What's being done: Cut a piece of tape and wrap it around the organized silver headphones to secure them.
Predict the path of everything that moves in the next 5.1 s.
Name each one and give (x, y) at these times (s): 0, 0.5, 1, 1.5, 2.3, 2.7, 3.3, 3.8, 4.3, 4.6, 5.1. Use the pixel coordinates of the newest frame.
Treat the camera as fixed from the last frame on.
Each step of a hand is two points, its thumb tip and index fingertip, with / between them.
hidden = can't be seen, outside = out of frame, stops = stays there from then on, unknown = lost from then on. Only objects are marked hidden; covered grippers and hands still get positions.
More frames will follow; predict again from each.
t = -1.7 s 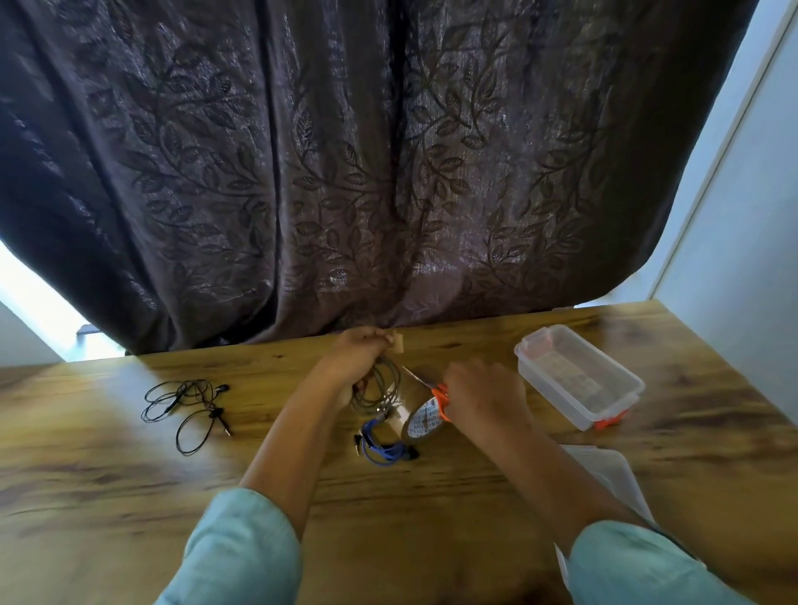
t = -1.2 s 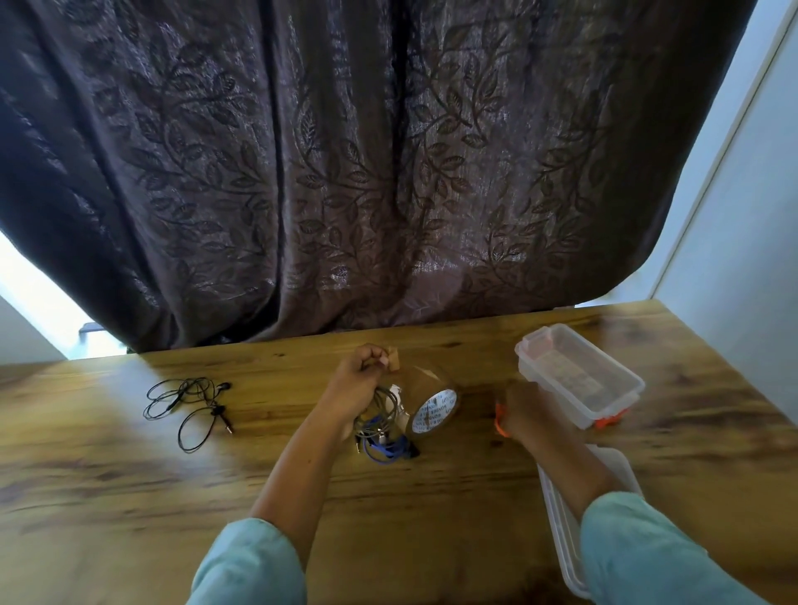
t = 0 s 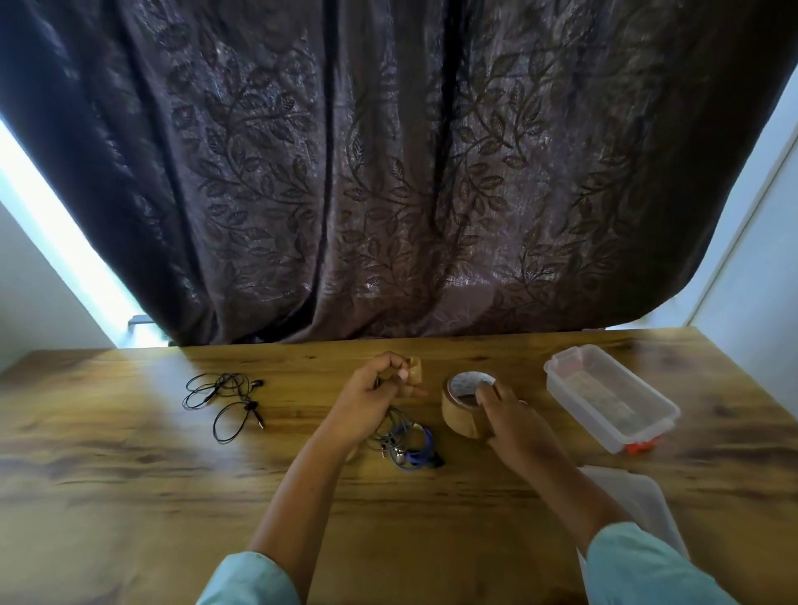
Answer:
piece of brown tape: (415, 371) (367, 388) (298, 391) (258, 397) (205, 375) (217, 363) (266, 341) (276, 340) (269, 339) (264, 351) (252, 371)
coiled silver earphones: (393, 432) (339, 446) (261, 444) (216, 447) (192, 446) (192, 443) (229, 435) (247, 426) (249, 430) (244, 432) (238, 429)
left hand: (405, 374)/(411, 380) (362, 383)/(370, 393) (284, 387)/(290, 392) (235, 379)/(245, 390) (142, 365)/(210, 394) (161, 361)/(215, 383) (213, 412)/(233, 415) (216, 416)/(245, 421) (243, 420)/(255, 406) (223, 423)/(241, 419) (227, 395)/(231, 406)
right hand: (489, 430)/(477, 384) (368, 386)/(350, 358) (298, 384)/(307, 386) (263, 391)/(234, 408) (202, 377)/(199, 360) (214, 371)/(219, 365) (264, 342)/(248, 359) (277, 338)/(260, 353) (268, 342)/(253, 368) (268, 349)/(252, 377) (256, 373)/(251, 378)

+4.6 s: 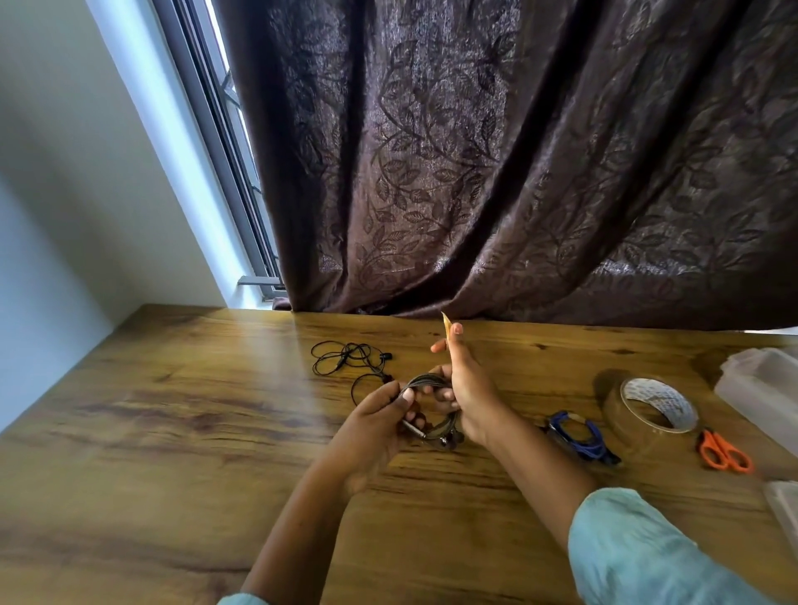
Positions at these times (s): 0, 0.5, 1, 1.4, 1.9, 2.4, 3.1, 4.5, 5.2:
piece of brown tape: (446, 323) (428, 344) (417, 370) (417, 374) (417, 374) (419, 363) (425, 372) (431, 369) (458, 356)
coiled silver earphones: (431, 408) (424, 404) (419, 402) (420, 406) (422, 407) (415, 406) (421, 413) (419, 398) (448, 386)
left hand: (413, 396)/(429, 394) (416, 367)/(427, 380) (416, 377)/(423, 383) (416, 376)/(424, 383) (412, 376)/(417, 391) (405, 368)/(413, 386) (422, 373)/(418, 391) (423, 380)/(413, 372) (436, 359)/(442, 362)
right hand: (454, 321)/(428, 350) (433, 346)/(426, 351) (417, 368)/(408, 370) (421, 372)/(409, 370) (419, 373)/(410, 360) (439, 353)/(414, 349) (423, 385)/(423, 365) (430, 379)/(419, 357) (454, 365)/(456, 341)

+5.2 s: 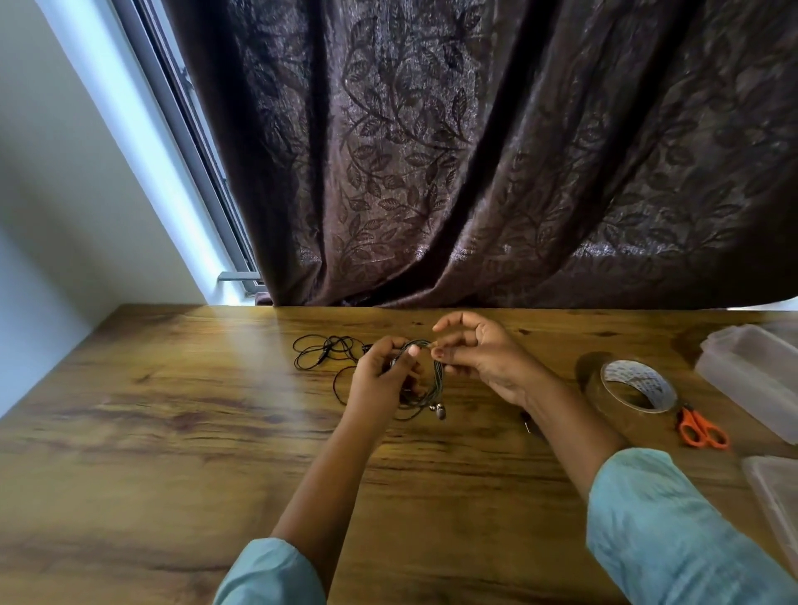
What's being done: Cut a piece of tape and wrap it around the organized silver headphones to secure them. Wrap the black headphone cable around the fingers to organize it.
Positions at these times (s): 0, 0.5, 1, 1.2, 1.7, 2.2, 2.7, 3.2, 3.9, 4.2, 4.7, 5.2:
piece of brown tape: (435, 346) (445, 324) (443, 366) (455, 378) (459, 395) (459, 394) (459, 393) hidden hidden hidden hidden hidden
coiled silver earphones: (419, 377) (451, 352) (461, 386) (473, 399) (479, 408) (450, 418) stops
black earphones: (329, 357) (329, 357) (329, 357) (329, 357) (329, 357) (329, 357) (331, 363) (348, 403) (364, 384) (355, 375) (355, 382) (346, 391)
left hand: (413, 349)/(418, 352) (427, 326)/(436, 330) (436, 383)/(441, 384) (452, 403)/(441, 390) (452, 404)/(446, 385) (385, 385)/(388, 379) (323, 393)/(325, 386) (338, 399)/(330, 385) (306, 365)/(312, 368) (273, 361)/(284, 362) (338, 351)/(336, 345) (289, 303)/(337, 345)
right hand: (431, 354)/(432, 330) (473, 345)/(460, 344) (455, 394)/(465, 373) (476, 401)/(490, 380) (491, 399)/(484, 388) (429, 374)/(422, 373) (372, 386)/(365, 391) (365, 387)/(358, 384) (393, 352)/(377, 345) (401, 340)/(387, 336) (372, 316)/(358, 325) (359, 353)/(376, 374)

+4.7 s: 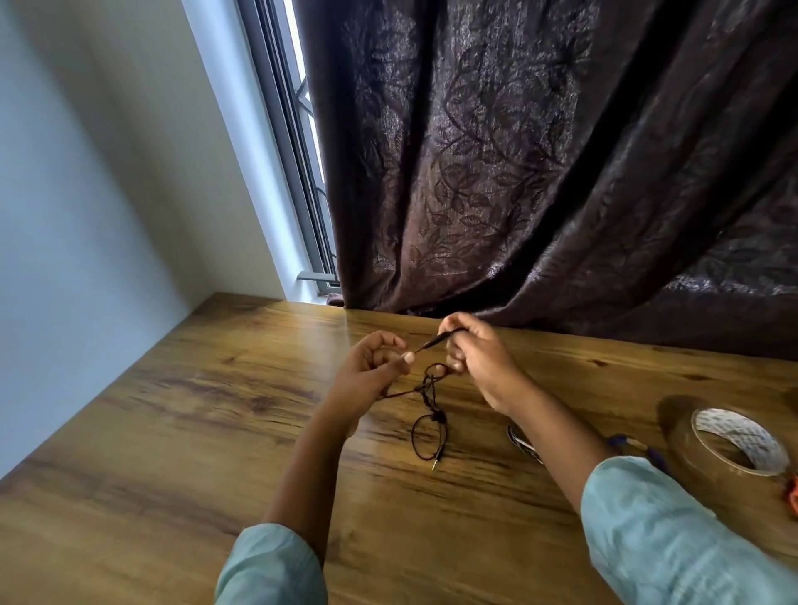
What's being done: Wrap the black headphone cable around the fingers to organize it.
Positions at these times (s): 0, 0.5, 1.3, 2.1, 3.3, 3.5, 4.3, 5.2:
black earphones: (429, 390) (419, 398) (399, 366) (416, 367) (425, 374) (420, 372) (435, 375) (428, 372)
left hand: (413, 358)/(410, 352) (372, 307)/(412, 352) (384, 349)/(395, 353) (386, 335)/(394, 339) (416, 353)/(422, 353) (414, 344)/(432, 348) (420, 341)/(434, 350) (417, 342)/(423, 337)
right hand: (447, 328)/(434, 335) (431, 362)/(442, 385) (494, 271)/(428, 299) (452, 345)/(488, 292) (434, 345)/(428, 332) (415, 359)/(418, 343) (427, 376)/(426, 364) (433, 367)/(442, 360)

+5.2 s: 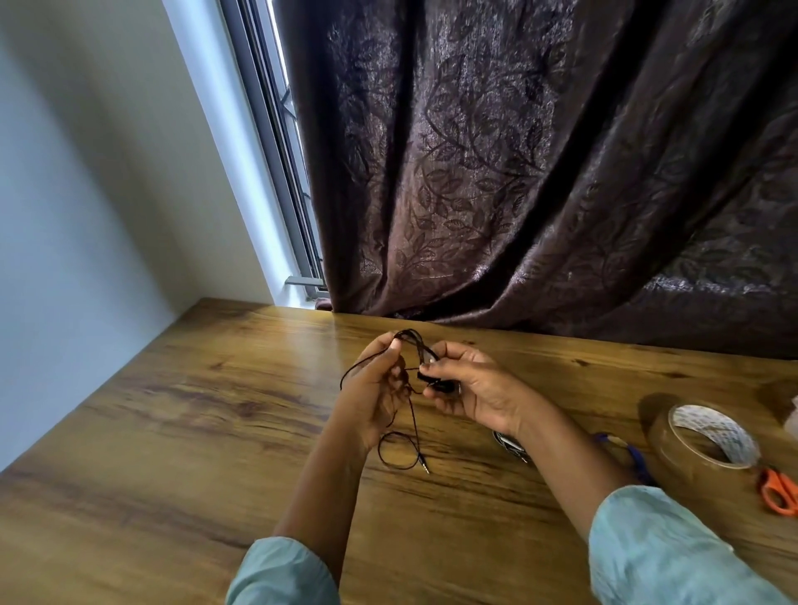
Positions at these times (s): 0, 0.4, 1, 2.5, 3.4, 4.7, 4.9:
black earphones: (413, 374) (427, 368) (419, 387) (415, 395) (403, 377) (412, 393) (395, 382)
left hand: (402, 344)/(408, 339) (417, 347)/(419, 355) (415, 349)/(422, 352) (362, 297)/(390, 282) (288, 337)/(313, 328) (415, 348)/(376, 297) (370, 337)/(336, 300)
right hand: (417, 369)/(425, 361) (442, 334)/(445, 357) (445, 361)/(433, 354) (393, 360)/(397, 351) (441, 347)/(431, 328) (420, 341)/(412, 310) (419, 368)/(408, 353)

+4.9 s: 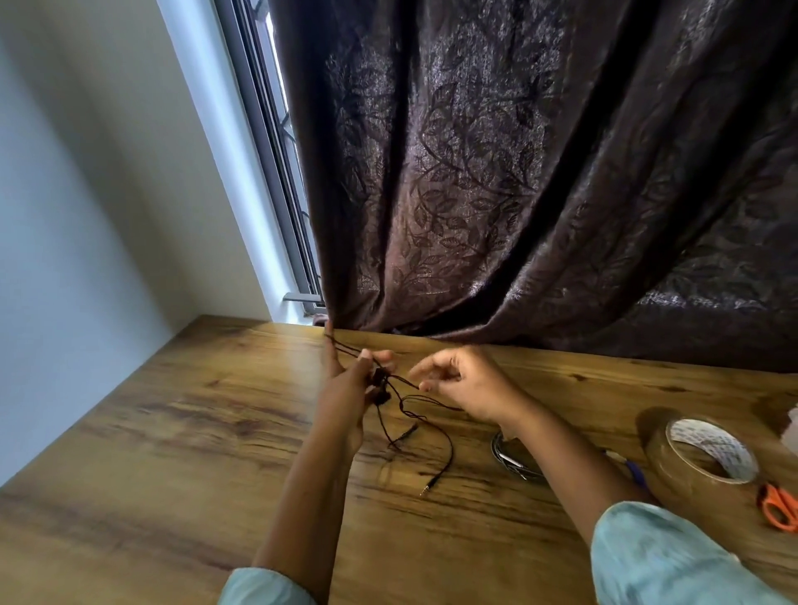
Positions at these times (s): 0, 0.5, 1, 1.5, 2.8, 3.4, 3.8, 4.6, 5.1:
black earphones: (393, 399) (412, 434) (417, 429) (432, 397) (424, 406) (402, 424) (429, 417) (467, 405) (457, 403)
left hand: (368, 354)/(334, 317) (343, 396)/(333, 407) (401, 352)/(412, 367) (224, 401)/(236, 400) (391, 366)/(402, 388) (342, 483)/(362, 487) (403, 369)/(409, 349) (351, 402)/(356, 398) (415, 383)/(428, 400)
right hand: (417, 385)/(406, 369) (449, 360)/(439, 365) (426, 353)/(418, 358) (420, 387)/(418, 384) (398, 376)/(398, 374) (423, 340)/(417, 363) (407, 340)/(388, 348) (482, 291)/(462, 291) (476, 283)/(453, 287)

